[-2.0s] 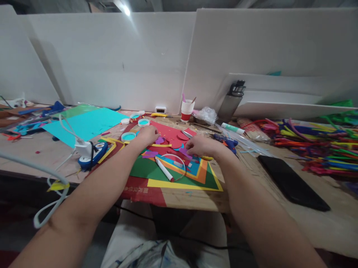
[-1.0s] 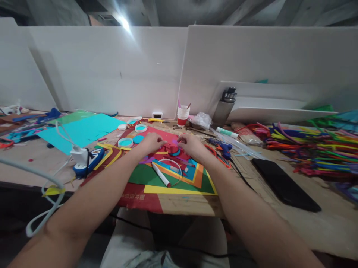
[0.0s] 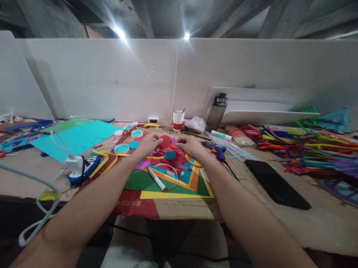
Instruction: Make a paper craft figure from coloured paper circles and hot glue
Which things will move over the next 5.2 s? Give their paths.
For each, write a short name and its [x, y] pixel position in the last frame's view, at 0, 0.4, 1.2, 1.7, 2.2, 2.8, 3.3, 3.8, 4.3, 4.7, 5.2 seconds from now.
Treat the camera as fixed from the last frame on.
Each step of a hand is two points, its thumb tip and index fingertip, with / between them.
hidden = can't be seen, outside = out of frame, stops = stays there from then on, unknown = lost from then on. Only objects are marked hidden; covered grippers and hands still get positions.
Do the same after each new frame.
red paper circle: [165, 142] [167, 142] [168, 143] [170, 145] [169, 146] [171, 145] [170, 141] [173, 136] [170, 138] [172, 136] [167, 137]
purple paper strip: [174, 141] [178, 135] [179, 131] [176, 134] [179, 132] [173, 134] [164, 133] [163, 130] [163, 131] [166, 130] [160, 131]
left hand: [163, 139]/[161, 141] [165, 138]/[164, 138] [171, 139]/[169, 139] [175, 144]/[174, 143] [172, 146]/[168, 141] [173, 142]/[170, 145] [167, 138]/[163, 140] [167, 137]/[165, 137] [166, 140]/[167, 138] [169, 139]/[168, 138] [167, 136]/[161, 139]
right hand: [175, 145]/[174, 146] [172, 139]/[176, 138] [174, 134]/[179, 136] [172, 137]/[176, 139] [174, 135]/[177, 138] [169, 137]/[172, 140] [171, 139]/[172, 137] [175, 134]/[176, 134] [172, 136]/[172, 135] [175, 134]/[175, 134] [184, 129]/[184, 133]

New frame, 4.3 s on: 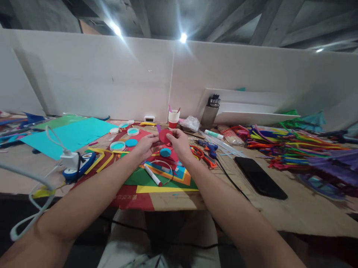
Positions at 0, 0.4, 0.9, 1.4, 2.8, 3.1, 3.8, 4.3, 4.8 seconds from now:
blue hot glue gun: [211, 148] [211, 148] [211, 148] [209, 147] [181, 132] stops
left hand: [161, 138]/[162, 136] [164, 137]/[163, 136] [162, 134]/[157, 137] [159, 134]/[155, 136] [161, 135]/[157, 138] stops
right hand: [167, 134]/[168, 133] [170, 132]/[170, 132] [179, 128]/[179, 132] [204, 151]/[208, 151] [180, 142]/[177, 133] [179, 142]/[177, 130] [179, 142]/[177, 130] [178, 142]/[177, 131] [179, 142]/[178, 133]

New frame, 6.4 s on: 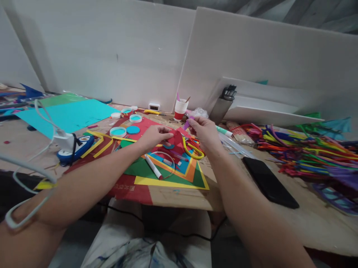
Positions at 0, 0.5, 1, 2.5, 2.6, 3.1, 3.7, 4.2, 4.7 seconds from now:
red paper circle: [175, 138] [175, 137] [176, 139] [175, 137] [174, 135] [173, 131] [174, 130] stops
purple paper strip: [187, 124] [181, 129] [181, 130] [178, 128] [178, 125] [175, 125] [179, 118] stops
purple paper circle: hidden hidden hidden hidden hidden hidden [150, 138] [161, 131] [164, 128]
left hand: [176, 135]/[173, 135] [175, 134]/[172, 135] [177, 135]/[174, 137] [175, 134]/[173, 134] [174, 132]/[172, 131] [175, 131]/[176, 129] [148, 134]/[147, 136] [157, 129]/[155, 129] [163, 130]/[160, 125]
right hand: [187, 119]/[188, 123] [179, 130]/[182, 129] [178, 129]/[182, 130] [177, 127]/[180, 128] [180, 124]/[181, 127] [174, 129]/[174, 127] [175, 130]/[177, 130] [177, 129]/[178, 129] [177, 127]/[180, 128]

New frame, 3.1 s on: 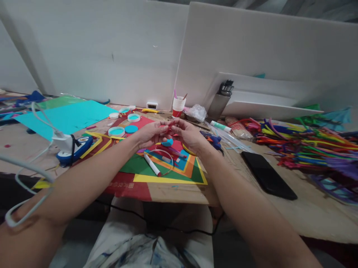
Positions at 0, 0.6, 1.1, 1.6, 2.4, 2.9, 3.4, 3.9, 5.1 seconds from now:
purple paper strip: [171, 123] [175, 116] [176, 115] [177, 114] [176, 115] stops
purple paper circle: hidden [149, 137] [158, 129] [161, 126] [166, 125] [166, 124] hidden hidden hidden
left hand: [172, 128]/[173, 126] [146, 133]/[145, 135] [155, 127]/[153, 127] [160, 128]/[157, 124] [165, 123]/[166, 121] [166, 125]/[164, 124] [169, 128]/[168, 122] [169, 128]/[170, 123] [171, 128]/[170, 125]
right hand: [170, 127]/[170, 124] [172, 128]/[174, 127] [174, 126]/[175, 126] [174, 125]/[177, 126] [175, 125]/[177, 126] [175, 126]/[179, 124] [177, 124]/[180, 123] [176, 125]/[179, 125] [174, 125]/[176, 128]

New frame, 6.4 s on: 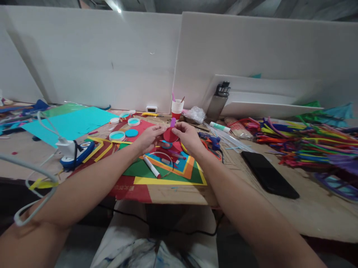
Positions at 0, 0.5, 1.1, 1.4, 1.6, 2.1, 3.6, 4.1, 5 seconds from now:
purple paper strip: [173, 123] [171, 125] [171, 128] [171, 130] [172, 129] [174, 128] [175, 131] [173, 132] [171, 126]
left hand: [168, 127]/[169, 130] [168, 127]/[171, 132] [167, 124]/[173, 132] [167, 125]/[172, 129] [167, 125]/[171, 132] [164, 122]/[171, 132] [174, 143]/[175, 142] [174, 144]/[174, 143] [172, 139]/[174, 137]
right hand: [172, 129]/[173, 129] [171, 131]/[172, 127] [169, 133]/[169, 129] [170, 134]/[170, 130] [169, 135]/[171, 133] [171, 133]/[170, 131] [170, 135]/[171, 137] [169, 136]/[170, 137] [170, 135]/[171, 133]

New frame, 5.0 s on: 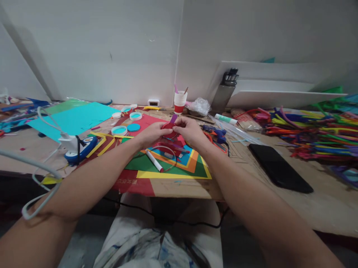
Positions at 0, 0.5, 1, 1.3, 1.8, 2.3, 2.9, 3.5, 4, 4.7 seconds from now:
red paper circle: [170, 129] [169, 129] [170, 128] [167, 127] [168, 128] [169, 129] [168, 129] [167, 129] [163, 125] [132, 101]
purple paper strip: [173, 119] [176, 122] [173, 119] [167, 114] [167, 114] [169, 114] [168, 115] [167, 116] [161, 112] [123, 91]
left hand: [174, 132]/[176, 130] [170, 134]/[175, 130] [172, 133]/[176, 129] [167, 121]/[174, 122] [164, 115]/[175, 121] [166, 116]/[175, 123] [165, 114]/[175, 122] [165, 114]/[174, 123] [168, 121]/[169, 120] [137, 101]/[137, 96]
right hand: [172, 128]/[173, 126] [172, 127]/[171, 126] [171, 126]/[172, 119] [174, 125]/[174, 116] [173, 125]/[170, 120] [173, 126]/[170, 121] [172, 127]/[169, 121] [171, 129]/[168, 122] [174, 119]/[176, 113] [178, 126]/[177, 128]

